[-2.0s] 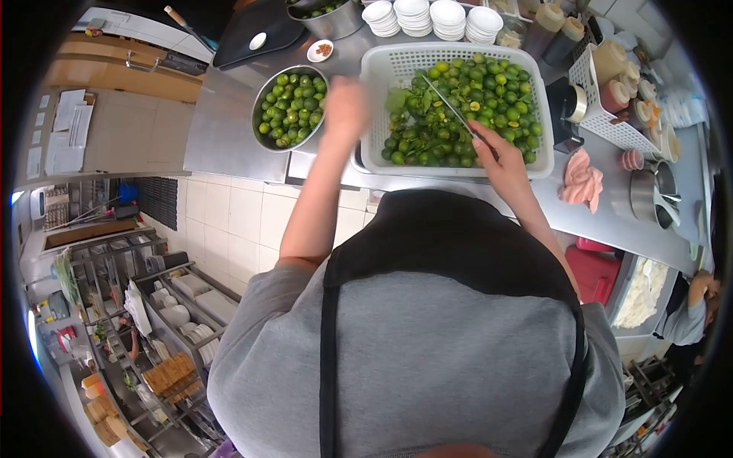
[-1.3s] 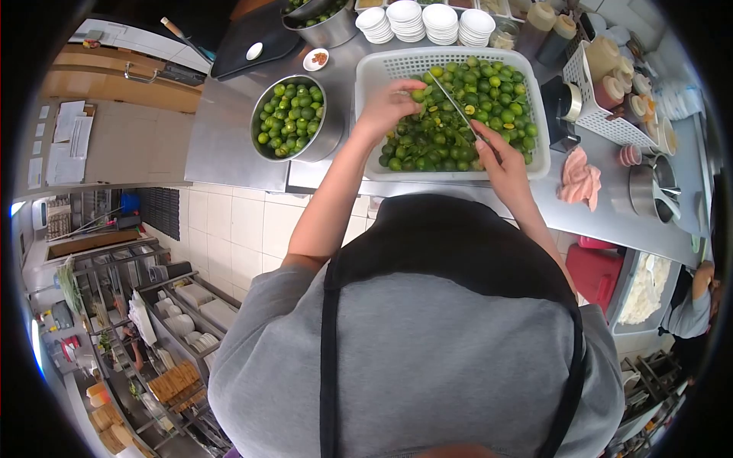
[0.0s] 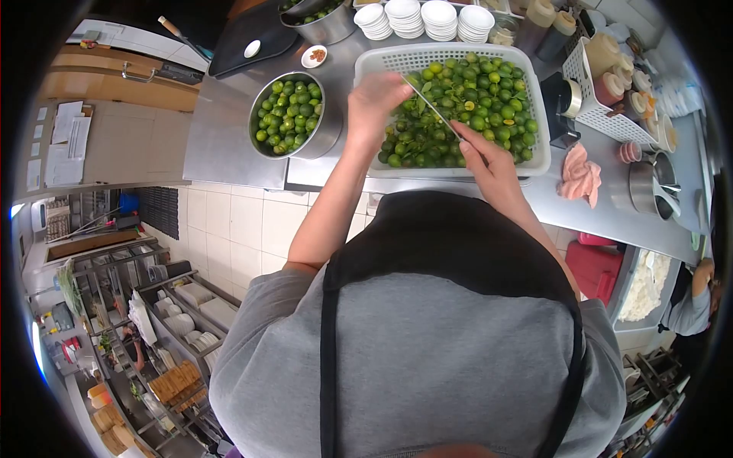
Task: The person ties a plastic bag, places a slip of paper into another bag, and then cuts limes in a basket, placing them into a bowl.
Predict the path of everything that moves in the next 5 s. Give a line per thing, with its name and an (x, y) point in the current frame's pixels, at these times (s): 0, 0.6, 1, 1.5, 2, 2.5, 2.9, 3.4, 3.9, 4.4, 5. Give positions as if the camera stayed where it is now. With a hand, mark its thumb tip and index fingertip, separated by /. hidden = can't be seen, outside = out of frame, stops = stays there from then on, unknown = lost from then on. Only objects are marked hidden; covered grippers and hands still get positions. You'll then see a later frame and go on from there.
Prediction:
kitchen knife: (443, 119) (444, 121) (457, 118) (453, 114) (458, 113) (446, 114) (438, 121) (453, 114) (455, 112) (452, 113) (443, 118)
small green lime: (404, 85) (327, 78) hidden hidden hidden hidden hidden hidden hidden hidden hidden
small green lime: hidden hidden hidden (414, 88) (454, 122) (422, 91) (381, 82) hidden hidden hidden hidden
left hand: (405, 86)/(401, 76) (321, 80)/(319, 73) (401, 116)/(398, 115) (408, 92)/(409, 79) (452, 128)/(451, 114) (420, 93)/(417, 82) (362, 80)/(366, 72) (407, 125)/(402, 116) (395, 82)/(402, 72) (393, 83)/(398, 72) (406, 85)/(404, 76)

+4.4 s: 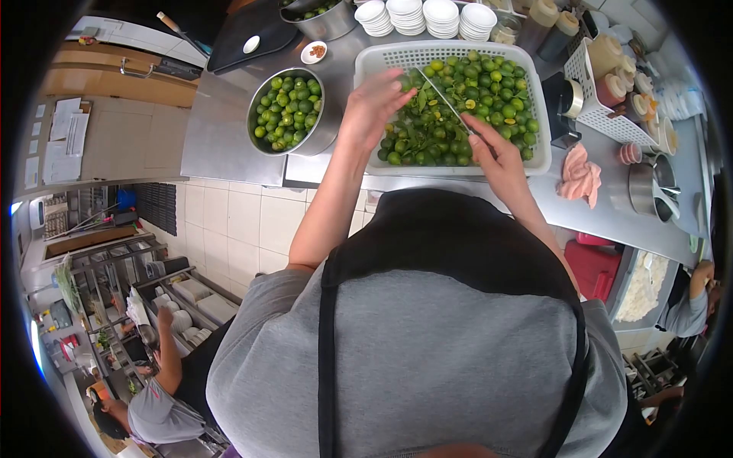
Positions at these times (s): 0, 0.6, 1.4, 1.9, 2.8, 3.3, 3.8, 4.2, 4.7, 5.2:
kitchen knife: (454, 111) (444, 117) (480, 113) (476, 110) (450, 115) (456, 118) (452, 113) (447, 123) (445, 116) (472, 112)
small green lime: hidden hidden hidden hidden (430, 99) (433, 99) (437, 105) (412, 85) (422, 97) hidden
left hand: (395, 80)/(399, 69) (408, 83)/(406, 73) (331, 72)/(325, 61) (408, 73)/(405, 61) (431, 103)/(432, 91) (430, 100)/(427, 89) (436, 110)/(435, 96) (414, 90)/(406, 75) (414, 93)/(417, 86) (371, 87)/(370, 85)
right hand: (472, 136)/(466, 115) (463, 138)/(456, 117) (492, 136)/(489, 119) (490, 141)/(486, 122) (466, 133)/(461, 115) (468, 126)/(454, 114) (467, 135)/(463, 117) (467, 146)/(460, 128) (461, 133)/(456, 117) (486, 135)/(482, 118)

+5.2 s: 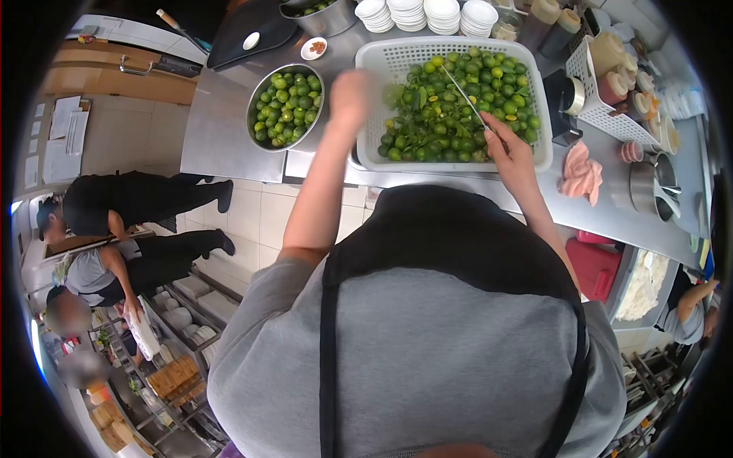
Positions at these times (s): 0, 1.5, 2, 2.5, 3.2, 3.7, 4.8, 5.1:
kitchen knife: (473, 108) (447, 113) (456, 106) (448, 103) (473, 101) (475, 106) (450, 109) (451, 104)
small green lime: hidden hidden hidden hidden hidden (416, 76) (411, 74) (434, 91)
left hand: (371, 83)/(370, 80) (409, 79)/(409, 67) (422, 84)/(416, 68) (422, 85)/(422, 73) (382, 66)/(381, 63) (414, 87)/(419, 75) (413, 80)/(405, 66) (435, 95)/(425, 80)
right hand: (487, 131)/(484, 115) (466, 137)/(460, 118) (471, 127)/(464, 107) (462, 118)/(456, 98) (488, 126)/(483, 108) (488, 130)/(484, 111) (469, 134)/(461, 116) (465, 123)/(460, 106)

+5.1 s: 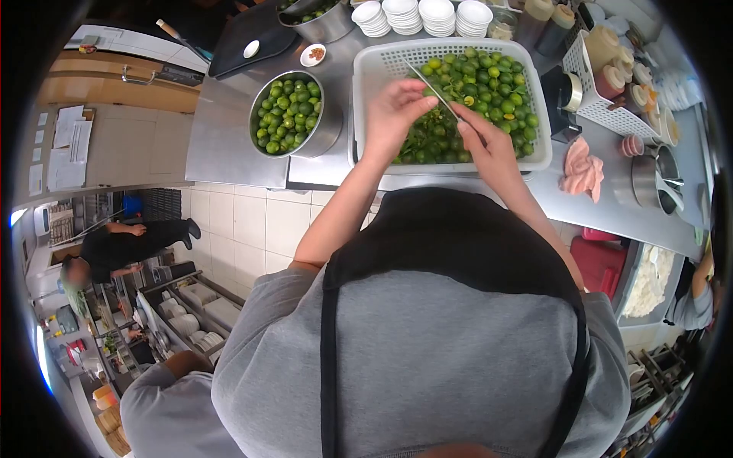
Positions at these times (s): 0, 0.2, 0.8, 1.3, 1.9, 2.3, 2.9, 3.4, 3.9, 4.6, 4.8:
kitchen knife: (447, 105) (441, 109) (458, 109) (461, 111) (446, 112) (444, 113) (452, 107) (441, 111) (453, 114) (468, 108) (450, 110)
small green lime: (429, 93) (403, 81) hidden hidden hidden hidden hidden hidden hidden hidden hidden
small green lime: hidden hidden hidden hidden (408, 83) (410, 84) (417, 90) (422, 97) (276, 99) hidden hidden
left hand: (431, 97)/(421, 82) (399, 83)/(397, 73) (390, 75)/(387, 73) (404, 84)/(403, 79) (400, 86)/(401, 70) (403, 81)/(402, 70) (417, 98)/(413, 82) (423, 101)/(423, 89) (285, 94)/(274, 83) (409, 77)/(410, 67) (399, 82)/(402, 72)
right hand: (461, 124)/(456, 106) (458, 127)/(451, 110) (474, 130)/(470, 112) (481, 134)/(476, 116) (465, 136)/(459, 117) (465, 138)/(459, 119) (469, 129)/(463, 107) (459, 131)/(454, 113) (472, 138)/(467, 120) (484, 135)/(480, 117) (469, 133)/(463, 113)

